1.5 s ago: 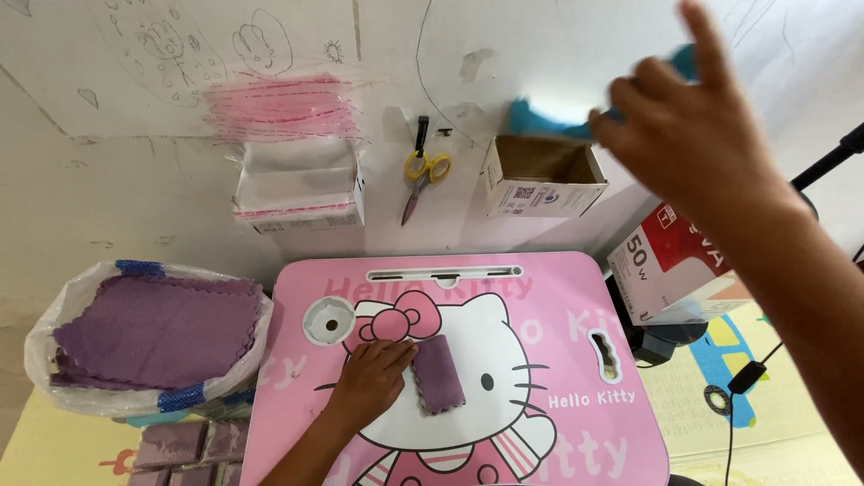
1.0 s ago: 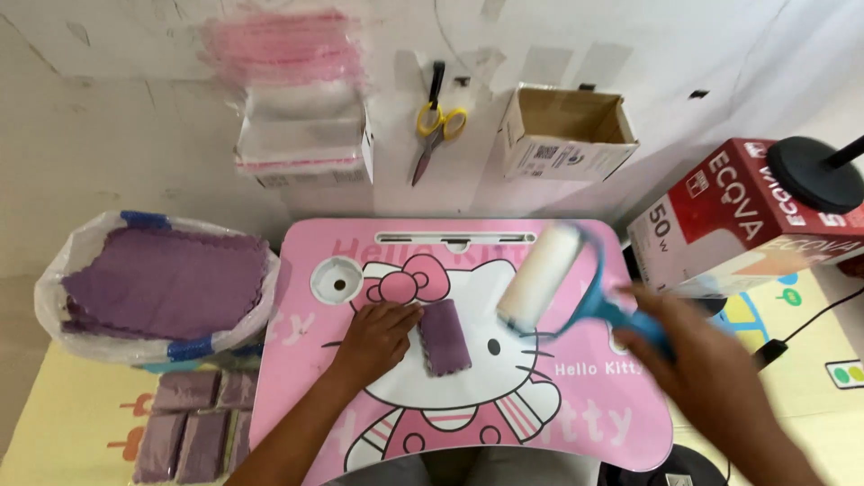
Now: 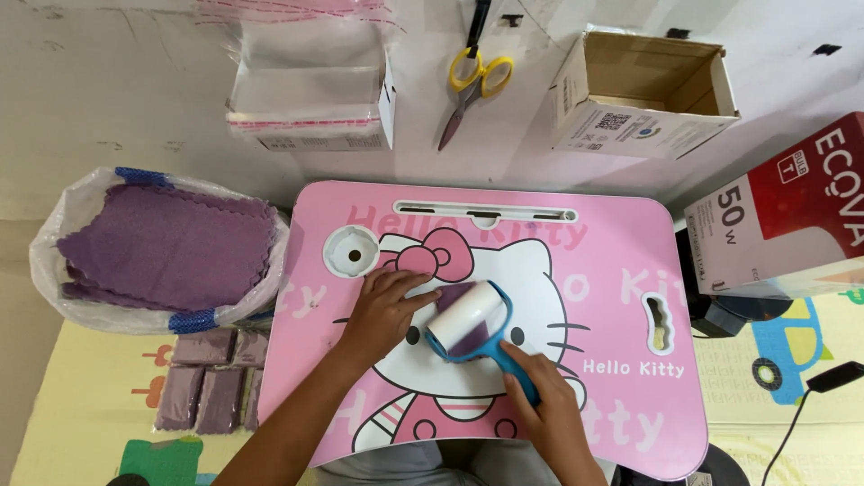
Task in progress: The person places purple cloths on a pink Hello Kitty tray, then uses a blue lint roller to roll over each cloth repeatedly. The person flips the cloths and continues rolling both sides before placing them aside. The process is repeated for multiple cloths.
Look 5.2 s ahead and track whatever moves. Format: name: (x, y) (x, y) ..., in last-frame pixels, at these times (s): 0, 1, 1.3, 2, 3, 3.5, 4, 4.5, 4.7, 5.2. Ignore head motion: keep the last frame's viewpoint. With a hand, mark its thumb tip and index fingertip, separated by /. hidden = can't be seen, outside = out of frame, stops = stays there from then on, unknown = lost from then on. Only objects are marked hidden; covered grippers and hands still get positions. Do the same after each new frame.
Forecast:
blue lint roller: (481, 332) (461, 315) (496, 356) (480, 330) (475, 322) (469, 318) (497, 356) (480, 320) (489, 340) (483, 330)
right hand: (507, 378)/(503, 344) (493, 348)/(484, 319) (525, 405)/(523, 370) (501, 386)/(503, 345) (516, 353)/(501, 320) (509, 349)/(492, 317) (523, 413)/(525, 372) (493, 374)/(501, 334) (502, 395)/(512, 354) (514, 375)/(510, 338)

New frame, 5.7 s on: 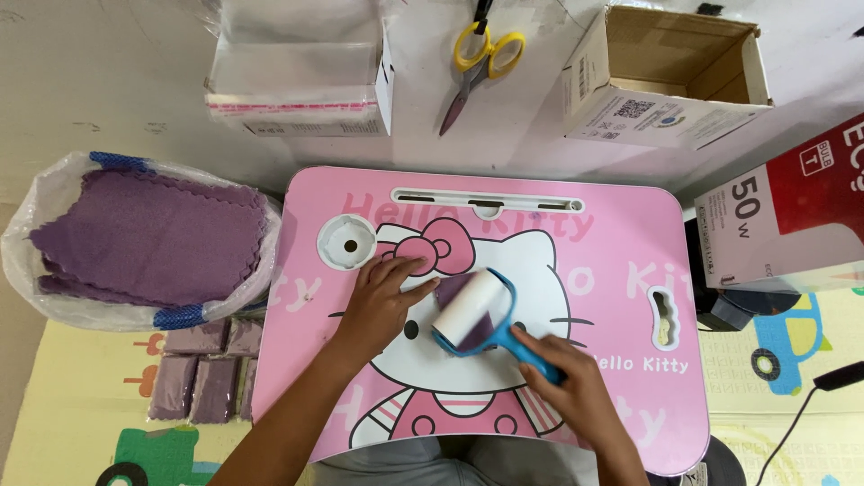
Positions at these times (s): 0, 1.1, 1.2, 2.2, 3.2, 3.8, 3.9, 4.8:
blue lint roller: (486, 321) (506, 357) (511, 368) (585, 352) (545, 369) (468, 308) (461, 302) (477, 303)
folded purple cloth: (464, 311) (464, 311) (464, 311) (484, 327) (475, 310) stops
left hand: (395, 291)/(437, 282) (396, 293)/(437, 282) (399, 292)/(438, 281) (457, 305)/(475, 304) (419, 303)/(448, 290) (409, 297)/(423, 277) (407, 294)/(422, 277) (406, 300)/(430, 278)
right hand: (519, 366)/(510, 327) (524, 416)/(530, 375) (528, 430)/(536, 390) (600, 413)/(610, 383) (568, 427)/(574, 392) (504, 351)/(496, 318) (500, 342)/(489, 308) (521, 334)/(502, 306)

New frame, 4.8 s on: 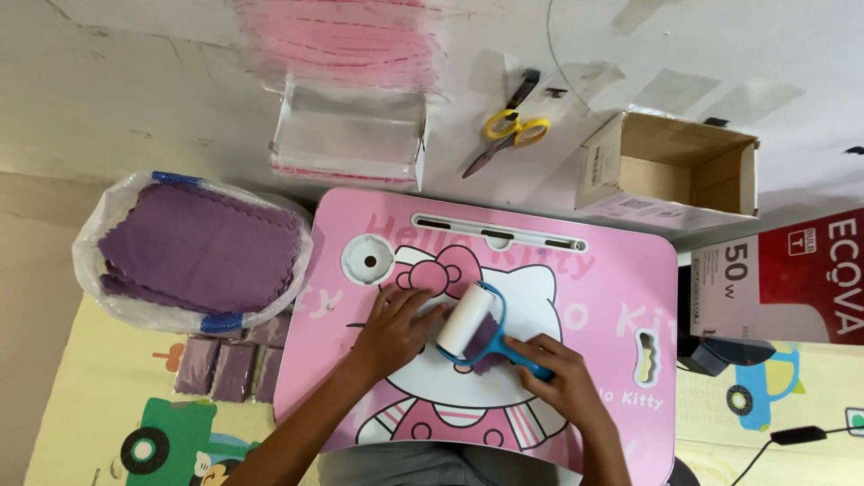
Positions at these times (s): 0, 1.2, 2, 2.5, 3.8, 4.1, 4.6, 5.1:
blue lint roller: (482, 333) (506, 371) (470, 322) (490, 331) (490, 323) (508, 369) (489, 331) (508, 364)
right hand: (518, 367)/(504, 339) (518, 424)/(527, 390) (509, 346)/(493, 326) (526, 363)/(513, 334) (502, 368)/(509, 338) (525, 423)/(531, 390) (510, 376)/(511, 344) (528, 413)/(533, 381)

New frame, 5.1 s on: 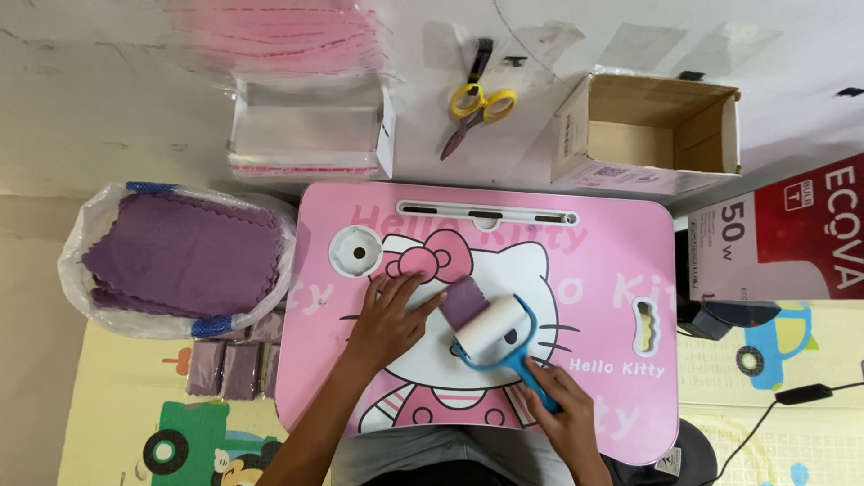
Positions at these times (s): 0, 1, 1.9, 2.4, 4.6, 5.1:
blue lint roller: (502, 343) (496, 335) (498, 340) (602, 313) (692, 139) (692, 139)
left hand: (417, 309)/(444, 292) (419, 309)/(446, 293) (426, 312)/(450, 293) (424, 312)/(446, 291) (311, 135)/(321, 115) (305, 90)/(311, 91)
right hand: (525, 390)/(528, 358) (522, 379)/(522, 347) (524, 384)/(523, 353) (633, 380)/(650, 344) unknown

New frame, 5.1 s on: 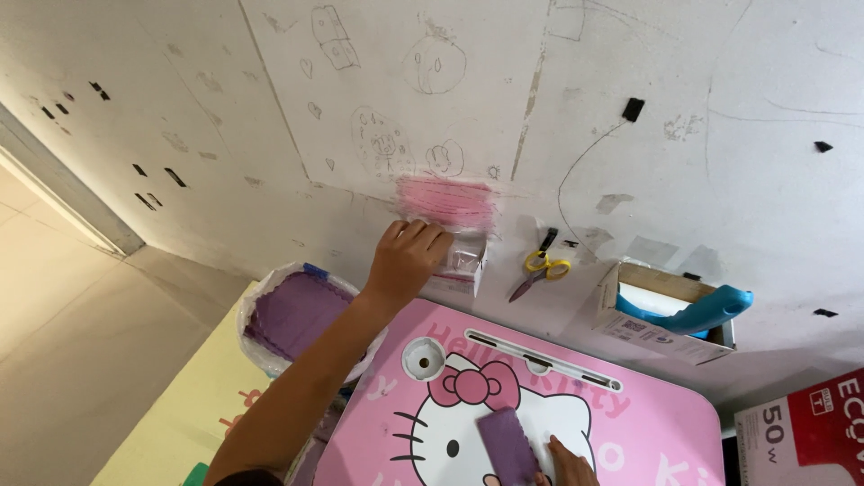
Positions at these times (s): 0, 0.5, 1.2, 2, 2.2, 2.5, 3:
small clear plastic bag: (459, 254) (456, 248) (487, 431) (495, 434) (492, 442) (476, 447) (471, 437)
left hand: (442, 238)/(446, 239) (440, 231)/(440, 236) (486, 434)/(499, 425) (474, 420)/(481, 429) (474, 425)/(476, 432) (460, 421)/(466, 424) (460, 423)/(461, 422)

